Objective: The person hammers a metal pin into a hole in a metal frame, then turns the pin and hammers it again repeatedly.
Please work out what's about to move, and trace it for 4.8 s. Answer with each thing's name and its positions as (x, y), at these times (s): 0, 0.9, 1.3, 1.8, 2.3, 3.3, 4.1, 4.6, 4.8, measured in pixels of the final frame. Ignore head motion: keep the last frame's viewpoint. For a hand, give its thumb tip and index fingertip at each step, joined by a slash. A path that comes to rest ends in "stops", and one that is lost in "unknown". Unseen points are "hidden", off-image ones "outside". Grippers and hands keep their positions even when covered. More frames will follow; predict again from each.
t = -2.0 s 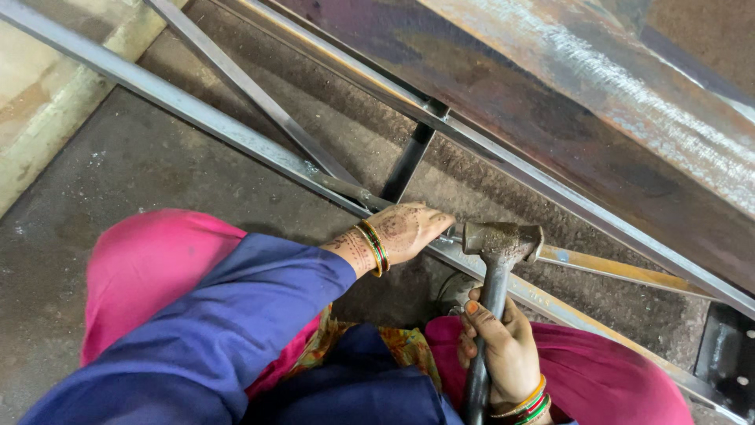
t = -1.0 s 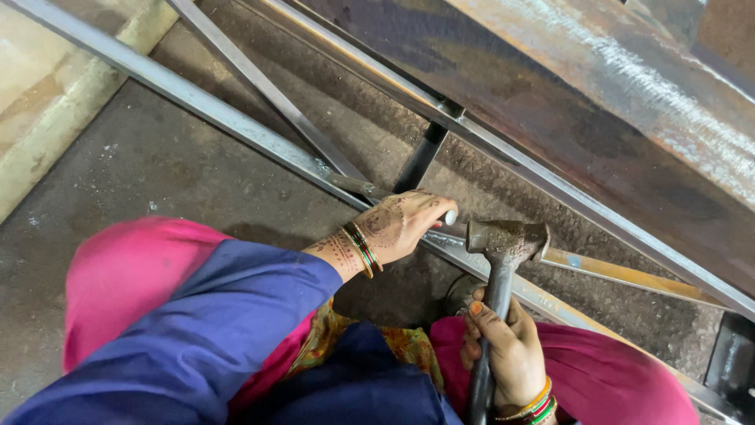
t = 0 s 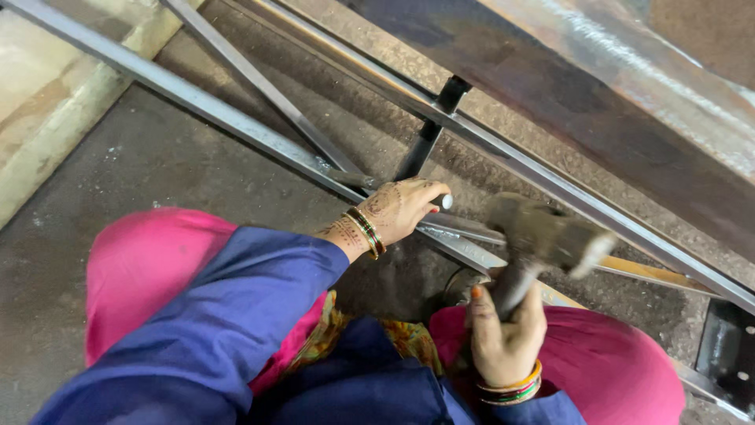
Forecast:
steel club hammer: (526, 264) (486, 252) (521, 258) (522, 261) (515, 256) (514, 255) (508, 255) (532, 264) (555, 274)
metal pin (chisel): (390, 190) (387, 197) (384, 196) (377, 202) (386, 206) (378, 203) (396, 198) (394, 191) (393, 191)
left hand: (435, 208)/(444, 192) (434, 218)/(448, 207) (432, 217)/(443, 208) (425, 235)/(435, 228) (431, 236)/(445, 229) (418, 235)/(430, 224) (446, 218)/(457, 205) (448, 212)/(453, 198) (442, 210)/(451, 196)
right hand: (472, 290)/(490, 278) (459, 285)/(467, 278) (477, 281)/(488, 273) (481, 284)/(489, 276) (477, 282)/(482, 275) (475, 284)/(479, 276) (473, 286)/(477, 277) (486, 296)/(494, 282) (487, 293)/(501, 283)

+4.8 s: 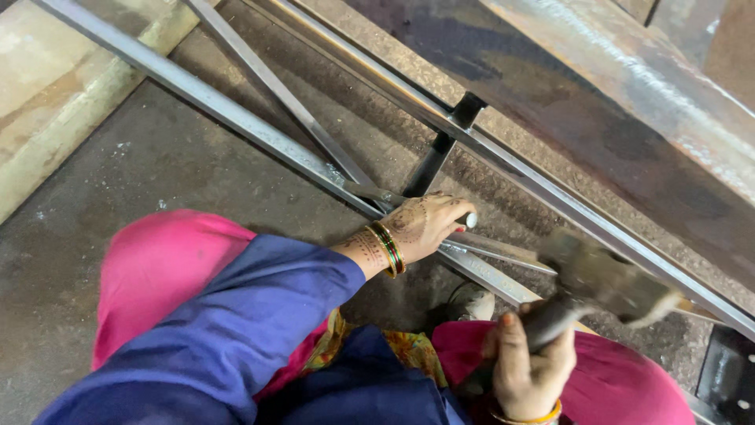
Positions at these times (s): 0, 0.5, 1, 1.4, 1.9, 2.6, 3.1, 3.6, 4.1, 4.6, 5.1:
steel club hammer: (573, 302) (615, 328) (608, 308) (526, 271) (516, 270) (523, 275) (520, 270) (583, 303) (625, 321) (519, 282) (519, 286)
left hand: (458, 227)/(468, 214) (460, 232)/(468, 221) (468, 231)/(471, 220) (467, 233)/(478, 219) (458, 230)/(463, 213) (458, 222)/(468, 212) (459, 228)/(461, 216) (454, 233)/(462, 221) (454, 234)/(460, 221) (453, 235)/(461, 219) (450, 239)/(456, 224)
right hand: (502, 316)/(516, 307) (511, 317)/(530, 307) (525, 313)/(541, 309) (489, 303)/(501, 296) (478, 303)/(489, 299) (491, 309)/(504, 303) (480, 302)/(495, 298) (514, 313)/(533, 307) (541, 320)/(556, 310) (479, 315)/(486, 304) (481, 319)/(486, 310)

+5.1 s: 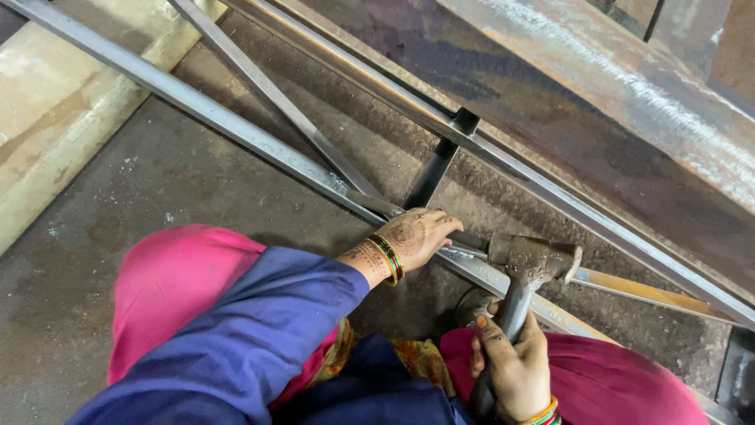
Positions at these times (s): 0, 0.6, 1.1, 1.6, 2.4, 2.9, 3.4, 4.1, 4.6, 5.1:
steel club hammer: (521, 287) (514, 288) (497, 291) (488, 290) (480, 289) (473, 290) (506, 286) (507, 291) (504, 297) (512, 300)
metal pin (chisel): (415, 220) (409, 216) (327, 151) (356, 167) (354, 171) (382, 179) (426, 238) (412, 235) (405, 238) (396, 226)
left hand: (451, 242)/(457, 228) (438, 226)/(440, 219) (341, 123)/(339, 122) (375, 146)/(372, 145) (363, 139)/(361, 138) (408, 164)/(397, 159) (450, 259)/(460, 247) (446, 264)/(458, 256) (443, 268)/(454, 263) (432, 252)/(444, 246)
right hand: (484, 321)/(489, 311) (482, 325)/(487, 314) (469, 339)/(472, 324) (462, 340)/(465, 323) (456, 338)/(459, 322) (451, 338)/(453, 323) (477, 330)/(480, 314) (483, 330)/(483, 316) (485, 333)/(482, 318) (492, 331)/(489, 320)

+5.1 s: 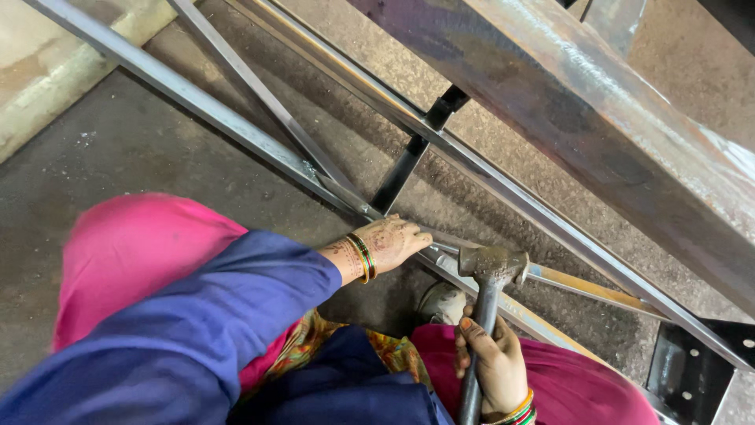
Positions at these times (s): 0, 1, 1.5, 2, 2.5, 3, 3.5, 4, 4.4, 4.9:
steel club hammer: (488, 292) (486, 282) (523, 292) (492, 277) (524, 304) (532, 321) (508, 311) (418, 286) (506, 302) (487, 297)
metal pin (chisel): (380, 218) (380, 221) (383, 214) (390, 213) (389, 210) (385, 217) (381, 217) (348, 192) (386, 225) (386, 208)
left hand: (414, 245)/(425, 241) (413, 250)/(425, 247) (411, 238)/(422, 235) (423, 231)/(432, 228) (429, 228)/(435, 227) (418, 237)/(426, 237) (412, 239)/(423, 235) (384, 218)/(395, 218) (406, 248)/(425, 246) (420, 231)/(427, 216)
right hand: (468, 321)/(465, 311) (462, 314)/(464, 303) (485, 318)/(492, 307) (462, 307)/(466, 294) (481, 324)/(485, 314) (486, 326)/(493, 320) (466, 322)/(473, 317) (393, 315)/(403, 315) (466, 309)/(471, 306) (452, 310)/(458, 306)

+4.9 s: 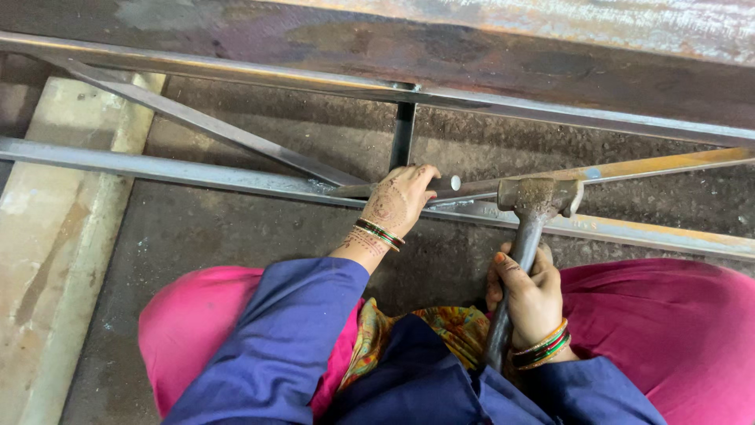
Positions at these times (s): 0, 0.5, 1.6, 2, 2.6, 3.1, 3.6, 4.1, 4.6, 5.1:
steel club hammer: (531, 227) (528, 225) (487, 216) (587, 209) (500, 231) (482, 246) (478, 249) (484, 252) (504, 256) (503, 261)
metal pin (chisel): (393, 189) (390, 186) (386, 194) (390, 190) (387, 193) (407, 205) (398, 202) stops
left hand: (436, 194)/(435, 176) (433, 187)/(429, 174) (436, 199)/(432, 185) (436, 195)/(430, 181) (441, 193)/(428, 182) (478, 211)/(476, 190) (459, 212)/(468, 191) (452, 216)/(461, 206) (440, 218)/(452, 206) (446, 224)/(445, 209)
right hand: (500, 256)/(506, 248) (499, 254)/(502, 248) (477, 254)/(486, 243) (525, 238)/(540, 231) (484, 262)/(484, 260) (472, 268)/(476, 275) (469, 271)/(475, 279) (476, 271)/(480, 281) (490, 270)/(494, 284) (488, 270)/(490, 279)

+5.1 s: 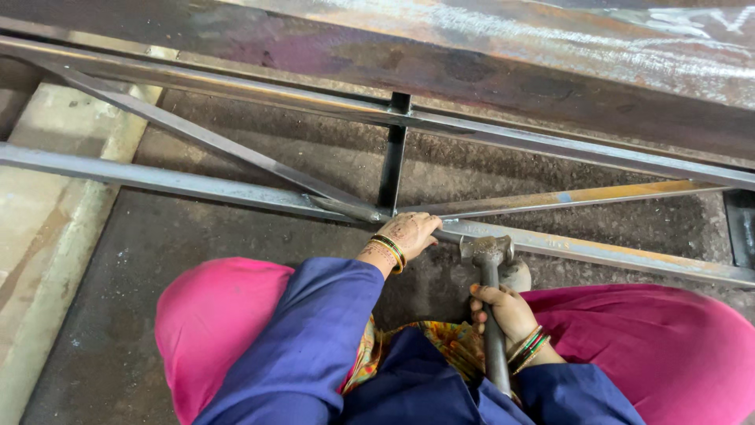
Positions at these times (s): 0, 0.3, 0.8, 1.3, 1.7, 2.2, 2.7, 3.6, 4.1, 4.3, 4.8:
steel club hammer: (490, 279) (475, 273) (466, 269) (476, 263) (557, 243) (534, 236) (476, 255) (539, 239) (486, 243) (531, 239) (484, 242)
metal pin (chisel): (387, 218) (390, 208) (397, 215) (395, 215) (398, 209) (358, 202) (374, 206) (400, 206) (354, 205) (355, 203) (376, 206)
left hand: (437, 241)/(436, 227) (435, 216)/(438, 205) (438, 226)/(445, 215) (439, 224)/(444, 209) (442, 220)/(450, 207) (403, 212)/(410, 205) (416, 212)/(428, 204) (441, 217)/(454, 201) (399, 215)/(410, 207) (397, 214)/(407, 206) (414, 217)/(428, 206)
right hand: (476, 287)/(477, 295) (464, 284)/(465, 291) (457, 283)/(455, 287) (466, 273)/(468, 283) (519, 263)/(519, 267) (499, 265)/(501, 264) (459, 281)/(458, 281) (506, 263)/(510, 263) (463, 278)/(468, 271) (491, 266)/(498, 262) (461, 268)/(463, 266)

